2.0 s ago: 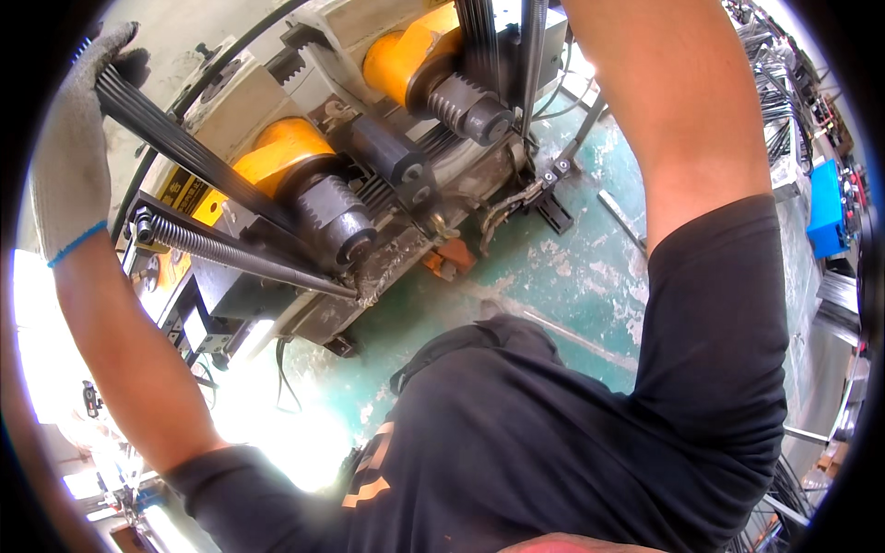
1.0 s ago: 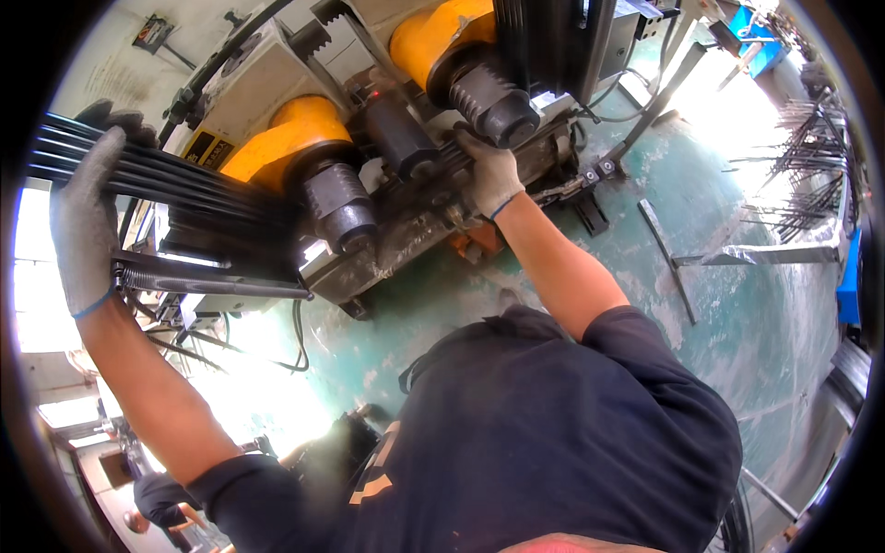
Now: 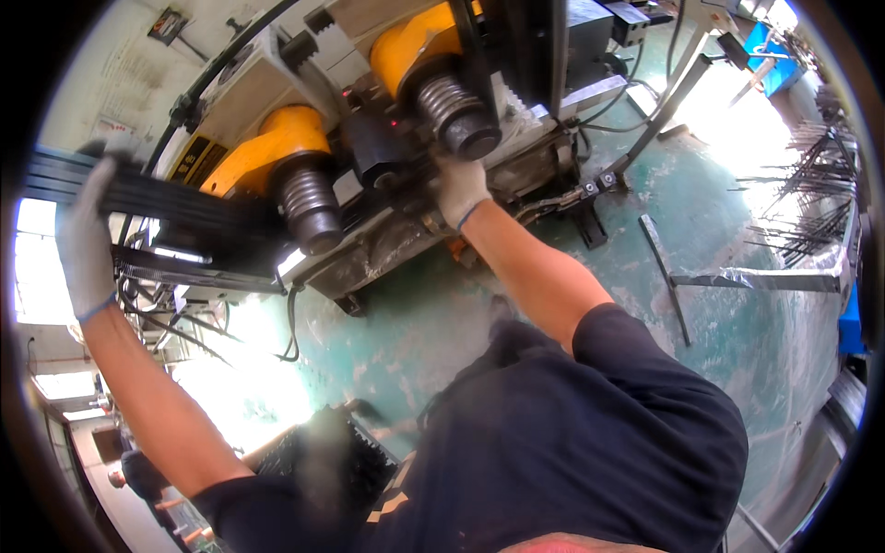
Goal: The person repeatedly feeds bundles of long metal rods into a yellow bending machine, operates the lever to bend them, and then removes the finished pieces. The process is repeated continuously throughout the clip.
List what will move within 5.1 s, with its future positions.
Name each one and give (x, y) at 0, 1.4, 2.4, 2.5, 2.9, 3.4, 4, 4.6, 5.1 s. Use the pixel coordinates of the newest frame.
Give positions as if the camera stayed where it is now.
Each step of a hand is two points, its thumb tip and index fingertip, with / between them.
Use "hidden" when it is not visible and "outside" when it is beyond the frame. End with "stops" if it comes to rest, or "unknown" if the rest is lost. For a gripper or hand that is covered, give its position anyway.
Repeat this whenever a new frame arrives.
bundle of black metal rods: (422, 187) (839, 238) hidden hidden hidden hidden hidden hidden hidden
bundle of black metal rods: hidden hidden hidden hidden hidden (279, 547) (278, 545) (317, 536) (343, 498)
left hand: (93, 184)/(105, 165) (672, 339)/(667, 326) (464, 507)/(458, 503) (461, 508)/(456, 505) (418, 542)/(414, 540) (392, 541)/(388, 538) outside (298, 538)/(301, 530) (267, 536)/(264, 530)
right hand: (425, 164)/(428, 155) (838, 241)/(842, 239) (426, 457)/(407, 438) (385, 491)/(363, 474) (314, 527)/(283, 504) (302, 517)/(300, 509) (299, 519)/(301, 507) (444, 493)/(443, 485) (542, 334)/(549, 336)

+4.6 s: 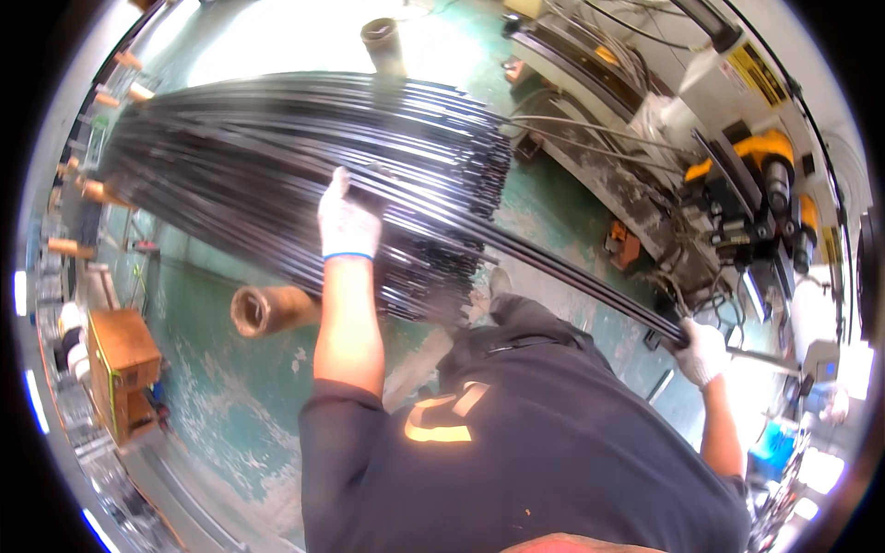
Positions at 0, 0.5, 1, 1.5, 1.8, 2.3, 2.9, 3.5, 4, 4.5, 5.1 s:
bundle of black metal rods: (408, 202) (624, 236) (730, 226) (763, 206) (767, 211) (762, 216) (760, 213) (762, 209) (758, 206) (725, 159) (731, 160)
left hand: (343, 169)/(365, 169) (442, 102)/(453, 96) (678, 122)/(677, 120) (641, 46)/(647, 54) (648, 66)/(655, 74) (658, 75)/(665, 83) (680, 92)/(685, 102) (681, 93)/(685, 102) (636, 60)/(648, 67) (626, 48)/(632, 53) (552, 39)/(543, 51)
right hand: (661, 342)/(677, 336) (722, 336)/(724, 341) (743, 310)/(741, 301) (781, 287)/(776, 285) (782, 253)/(778, 245) (771, 236)/(763, 231) (764, 239)/(757, 239) (767, 239)/(762, 239) (760, 241)/(760, 244) (756, 252)/(757, 261) (664, 185)/(674, 171)

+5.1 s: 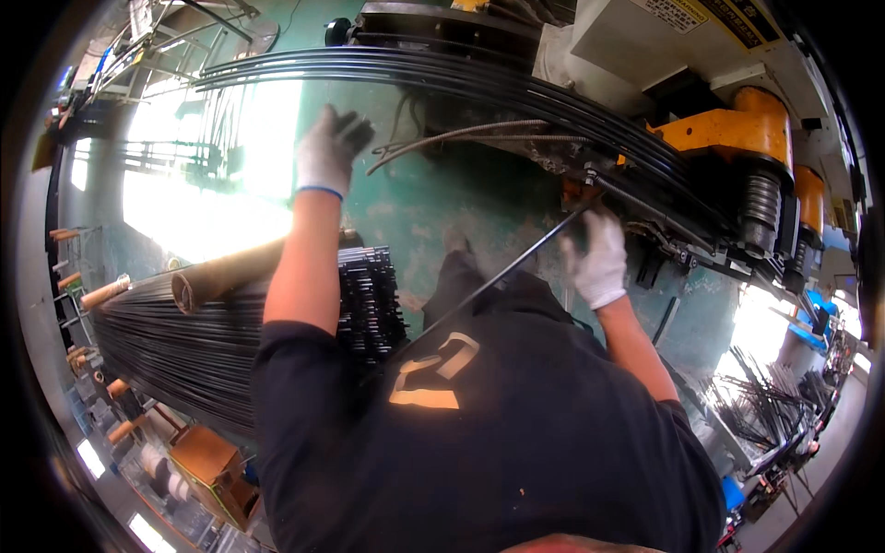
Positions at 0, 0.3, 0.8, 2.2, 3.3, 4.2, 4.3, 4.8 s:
bundle of black metal rods: (664, 159) (664, 159) (664, 159) (664, 159) (664, 159) (676, 172) (673, 175) (655, 163)
single black metal rod: (436, 328) (471, 290) (376, 361) (379, 419) hidden hidden hidden hidden
left hand: (332, 111)/(344, 115) (469, 274)/(467, 262) (447, 319)/(449, 315) (447, 368)/(450, 364) (179, 174)/(182, 171) (214, 76)/(215, 71) (213, 76)/(216, 70) (188, 93)/(201, 81)
right hand: (567, 239)/(581, 210) (544, 259)/(543, 244) (562, 259)/(559, 248) (522, 329)/(522, 319) (540, 233)/(543, 223) (609, 321)/(611, 319) (610, 316)/(611, 315) (604, 317)/(603, 321)

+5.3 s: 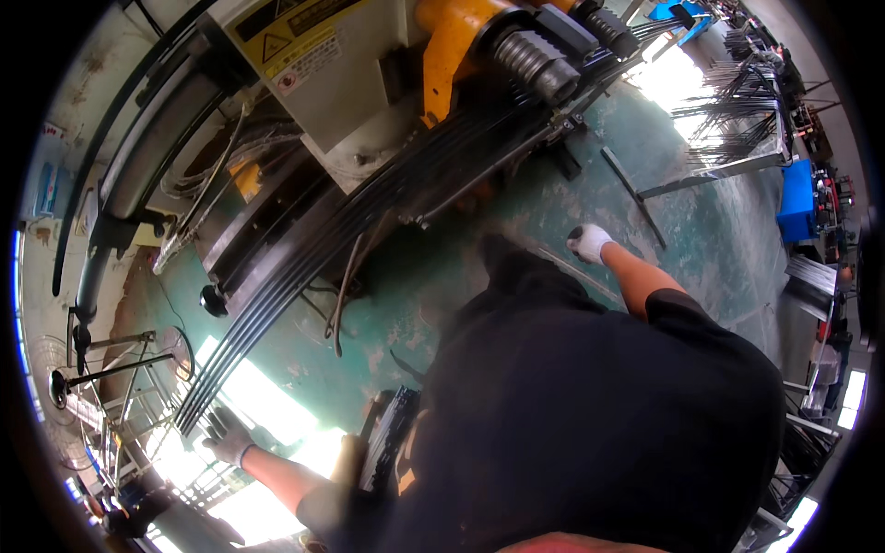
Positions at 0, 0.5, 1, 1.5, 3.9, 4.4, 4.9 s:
bundle of black metal rods: (491, 122) (491, 122) (491, 122) (491, 122) (507, 83) (505, 84) (540, 83)
left hand: (201, 431)/(206, 416) (366, 330)/(372, 323) (377, 267)/(379, 263) (324, 295)/(315, 284) unknown
right hand: (573, 246)/(575, 249) (562, 199)/(565, 205) (588, 229)/(588, 234) (646, 160)/(649, 162) (631, 20)/(632, 9) (625, 19)/(627, 10) (618, 14)/(622, 7)

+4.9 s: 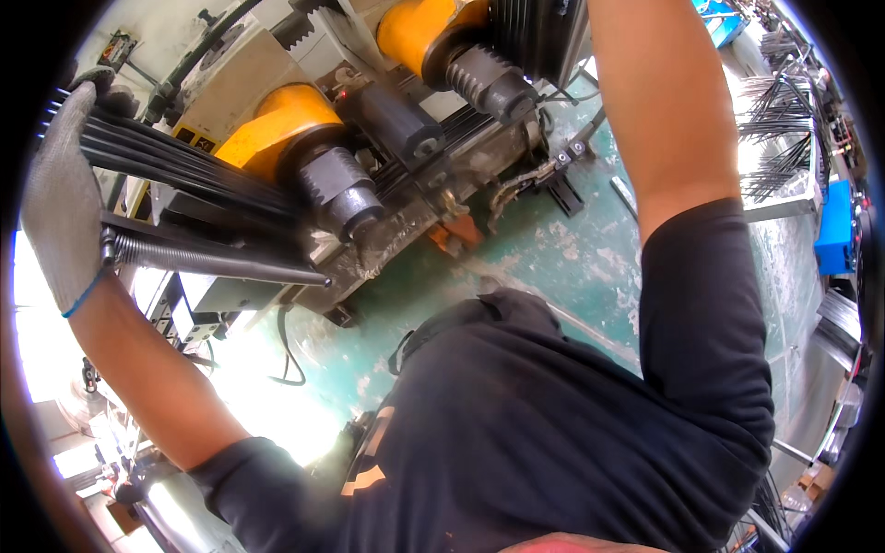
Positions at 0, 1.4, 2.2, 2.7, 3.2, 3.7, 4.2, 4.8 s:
bundle of black metal rods: (415, 163) (462, 146) (791, 263) (796, 186) hidden hidden hidden hidden
right hand: (477, 48)/(486, 34) (433, 131)/(431, 134) (799, 226)/(797, 228) (801, 177)/(807, 180) (661, 286)/(662, 277) (454, 525)/(420, 519) outside/(360, 548) outside

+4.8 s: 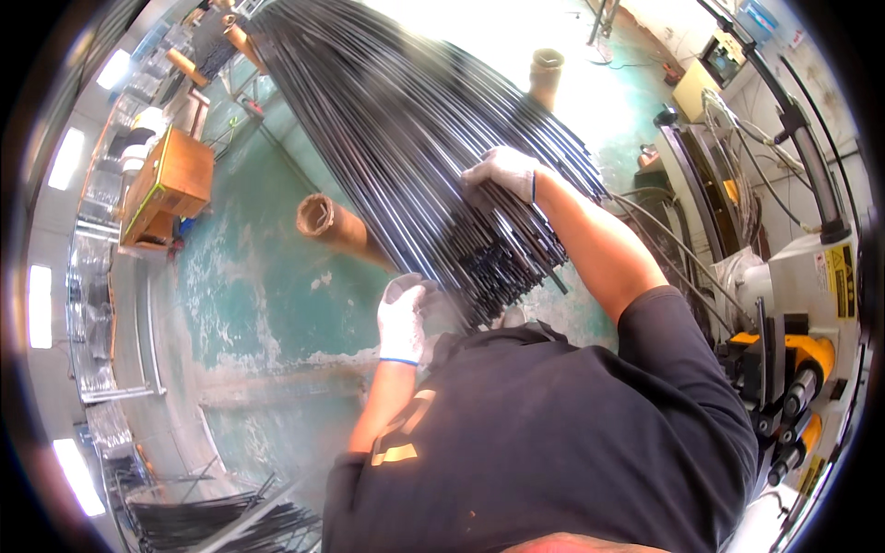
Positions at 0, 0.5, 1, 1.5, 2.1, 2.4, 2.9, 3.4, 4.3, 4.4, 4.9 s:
bundle of black metal rods: (401, 111) (465, 199) (579, 343) (712, 385) (768, 388) (764, 398) (765, 400) (760, 404) (768, 358) (765, 353) (750, 344)
left hand: (418, 288)/(418, 277) (452, 197)/(465, 203) (524, 212)/(531, 209) (743, 317)/(743, 317) (758, 191)/(758, 206) (756, 225)/(752, 237) (748, 202)/(746, 202) (751, 208)/(757, 219) (745, 197)/(746, 208) (724, 156)/(729, 170) (643, 43)/(649, 52)
right hand: (465, 175)/(474, 189) (595, 423)/(616, 414) (644, 476)/(644, 480) (695, 470)/(700, 464) (756, 465)/(750, 463) (765, 439)/(764, 435) (762, 441)/(760, 435) (754, 440)/(752, 434) (699, 444)/(702, 443) (699, 438)/(696, 437) (669, 401)/(662, 399)

